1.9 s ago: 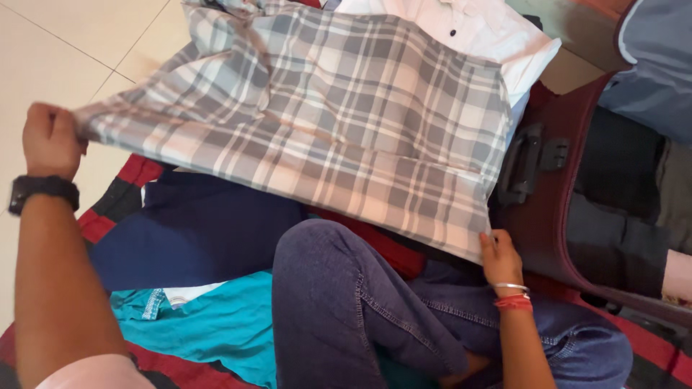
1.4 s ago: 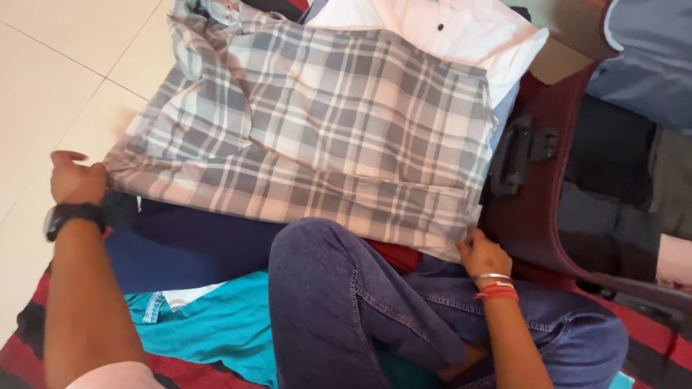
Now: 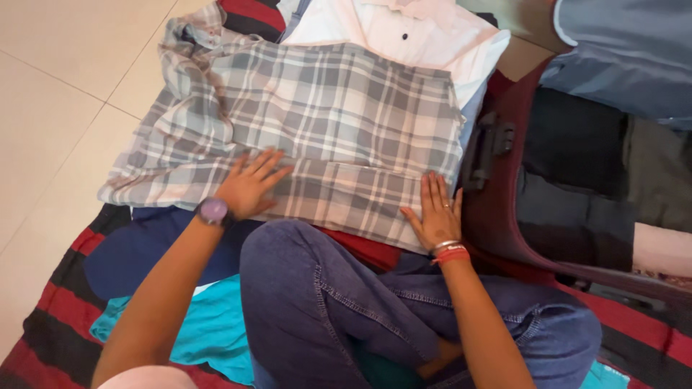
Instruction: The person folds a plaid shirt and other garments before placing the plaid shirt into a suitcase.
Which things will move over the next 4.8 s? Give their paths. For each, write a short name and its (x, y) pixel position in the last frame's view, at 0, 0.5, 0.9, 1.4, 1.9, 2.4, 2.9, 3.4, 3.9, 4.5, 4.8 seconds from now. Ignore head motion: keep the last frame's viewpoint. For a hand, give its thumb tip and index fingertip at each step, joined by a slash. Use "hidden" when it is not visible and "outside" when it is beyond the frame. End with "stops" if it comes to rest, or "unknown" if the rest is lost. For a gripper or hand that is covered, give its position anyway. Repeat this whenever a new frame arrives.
grey and white plaid shirt: (301, 135) (298, 140) (287, 138) (287, 137) (281, 134) (283, 137) (298, 143) (250, 131) (286, 140) stops
left hand: (273, 201)/(285, 165) (261, 200)/(246, 148) (386, 169)/(378, 129) (376, 186)/(368, 165) (308, 88)/(284, 68) (210, 106)/(205, 94) (208, 75)/(205, 80) (267, 145)/(272, 125) (174, 137)/(183, 120) (121, 161)/(115, 158) (141, 186)/(139, 179)
right hand: (402, 208)/(425, 175) (403, 207)/(429, 175) (406, 202)/(430, 176) (415, 125)/(424, 102) (356, 152)/(369, 124) (312, 204)/(314, 178) (278, 225)/(274, 202) (349, 151)/(344, 117) (382, 184)/(385, 167) (430, 168)/(439, 169) (417, 181)/(441, 168)

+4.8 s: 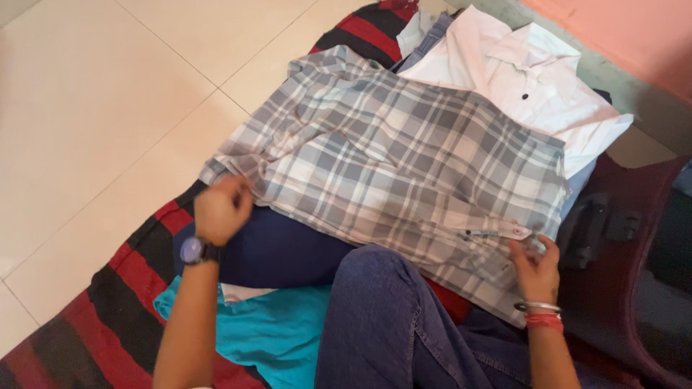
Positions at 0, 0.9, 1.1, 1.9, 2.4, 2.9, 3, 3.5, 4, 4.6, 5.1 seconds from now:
grey and white plaid shirt: (395, 175) (401, 171) (398, 171) (392, 175) (392, 185) (386, 161) (386, 163) (384, 165) (381, 164) (384, 169) (389, 172)
left hand: (249, 191)/(248, 184) (239, 164)/(226, 175) (228, 162)/(226, 172) (335, 221)/(324, 160) (369, 205)/(351, 158) (500, 284)/(508, 252) (495, 282)/(499, 251) (497, 273)/(494, 256) (499, 269)/(498, 255) (474, 247)/(462, 232) (485, 254)/(470, 234)
right hand: (511, 245)/(537, 237) (488, 268)/(520, 243) (488, 268)/(525, 242) (478, 276)/(516, 250) (478, 279)/(515, 254) (486, 278)/(519, 254) (490, 276)/(521, 255) (504, 271)/(511, 263) (500, 270)/(511, 261) (533, 158)/(552, 135) (576, 134)/(584, 135)

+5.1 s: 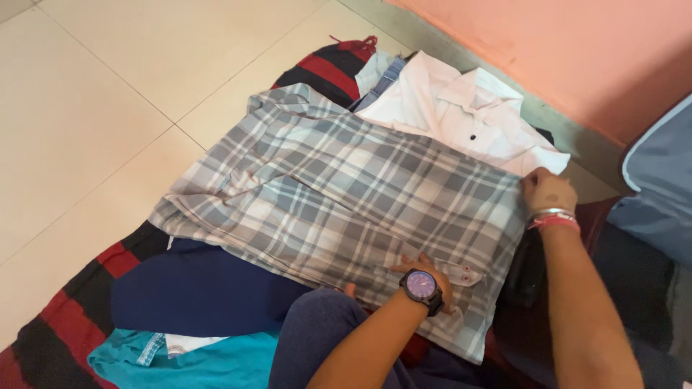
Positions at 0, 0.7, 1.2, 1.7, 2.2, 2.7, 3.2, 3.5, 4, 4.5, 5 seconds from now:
grey and white plaid shirt: (351, 214) (362, 214) (354, 203) (351, 202) (359, 208) (356, 212) (321, 212) (337, 224) (355, 222) (346, 224) (335, 222)
left hand: (445, 299)/(430, 278) (438, 274)/(422, 247) (406, 193)/(400, 185) (376, 176)/(376, 170) (365, 173)/(367, 168) (363, 174)/(365, 169) (293, 170)/(251, 168) (301, 174)/(287, 170) (338, 201)/(322, 194) (347, 194)/(297, 168) (289, 165)/(296, 164)
right hand: (525, 180)/(532, 181) (463, 184)/(476, 167) (348, 139)/(356, 112) (332, 162)/(332, 145) (293, 140)/(305, 124) (283, 160)/(278, 143) (287, 161)/(269, 135) (328, 236)/(304, 221) (350, 192)/(359, 182) (325, 161)/(321, 149) (401, 193)/(408, 163)

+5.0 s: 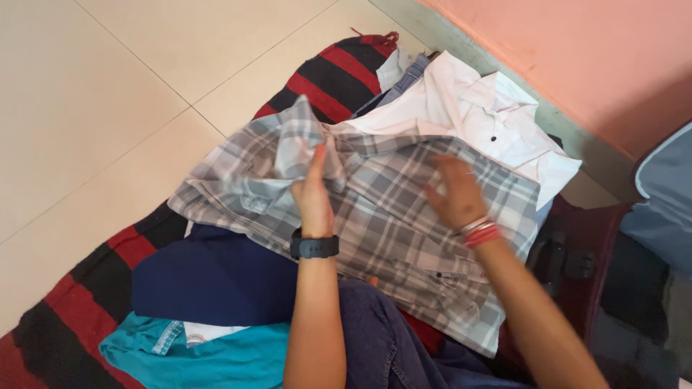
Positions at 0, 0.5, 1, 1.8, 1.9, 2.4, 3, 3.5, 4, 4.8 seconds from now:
grey and white plaid shirt: (362, 211) (365, 214) (362, 215) (357, 222) (356, 221) (354, 226) (345, 215) (348, 219) stops
left hand: (321, 151)/(325, 151) (356, 175)/(337, 182) (248, 171)/(252, 164) (219, 191)/(228, 188) (235, 182)/(242, 181) (340, 198)/(322, 218) (238, 185)/(236, 162) (213, 191)/(203, 181) (203, 221)/(191, 210) (169, 244)/(152, 240)
right hand: (426, 187)/(435, 157) (498, 193)/(509, 177) (497, 229)/(506, 220) (501, 265)/(504, 248) (502, 267)/(506, 249) (512, 274)/(510, 250) (406, 233)/(420, 216) (509, 258)/(513, 248) (501, 284)/(510, 278) (497, 297)/(505, 285)

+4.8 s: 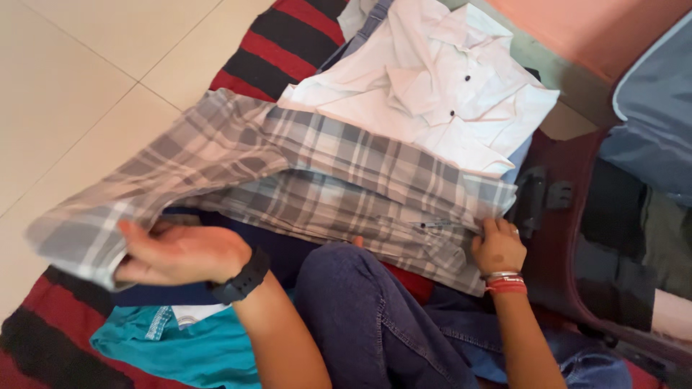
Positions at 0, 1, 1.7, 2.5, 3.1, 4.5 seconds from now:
grey and white plaid shirt: (319, 184) (330, 190) (331, 184) (335, 181) (332, 179) (318, 196)
left hand: (124, 229)/(105, 227) (287, 129)/(264, 122) (214, 85)/(207, 89) (184, 75)/(174, 96) (168, 73)/(156, 88) (319, 152)/(310, 125)
right hand: (477, 236)/(484, 224) (448, 205)/(470, 191) (441, 189)/(466, 168) (436, 188)/(465, 168) (434, 191)/(465, 170) (421, 198)/(458, 171)

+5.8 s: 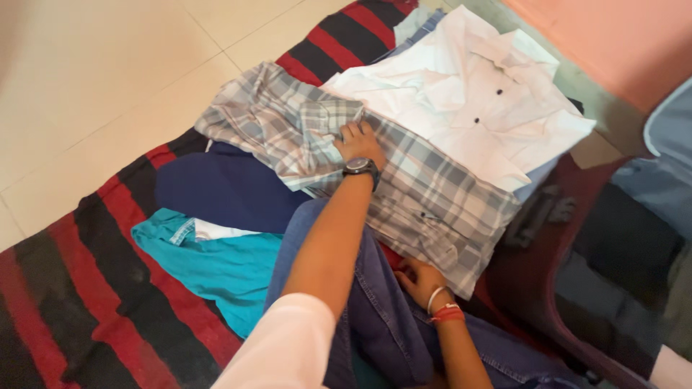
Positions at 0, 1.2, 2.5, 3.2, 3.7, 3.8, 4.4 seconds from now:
grey and white plaid shirt: (351, 168) (353, 147) (352, 158) (354, 159) (359, 160) stops
left hand: (375, 144)/(360, 123) (455, 219)/(456, 218) (414, 163)/(413, 150) (446, 209)/(455, 201) (391, 152)/(394, 140) (371, 131)/(375, 121) (378, 138)/(369, 130)
right hand: (397, 275)/(402, 269) (457, 245)/(452, 220) (504, 210)/(524, 194) (471, 231)/(486, 223) (437, 225)/(456, 208) stops

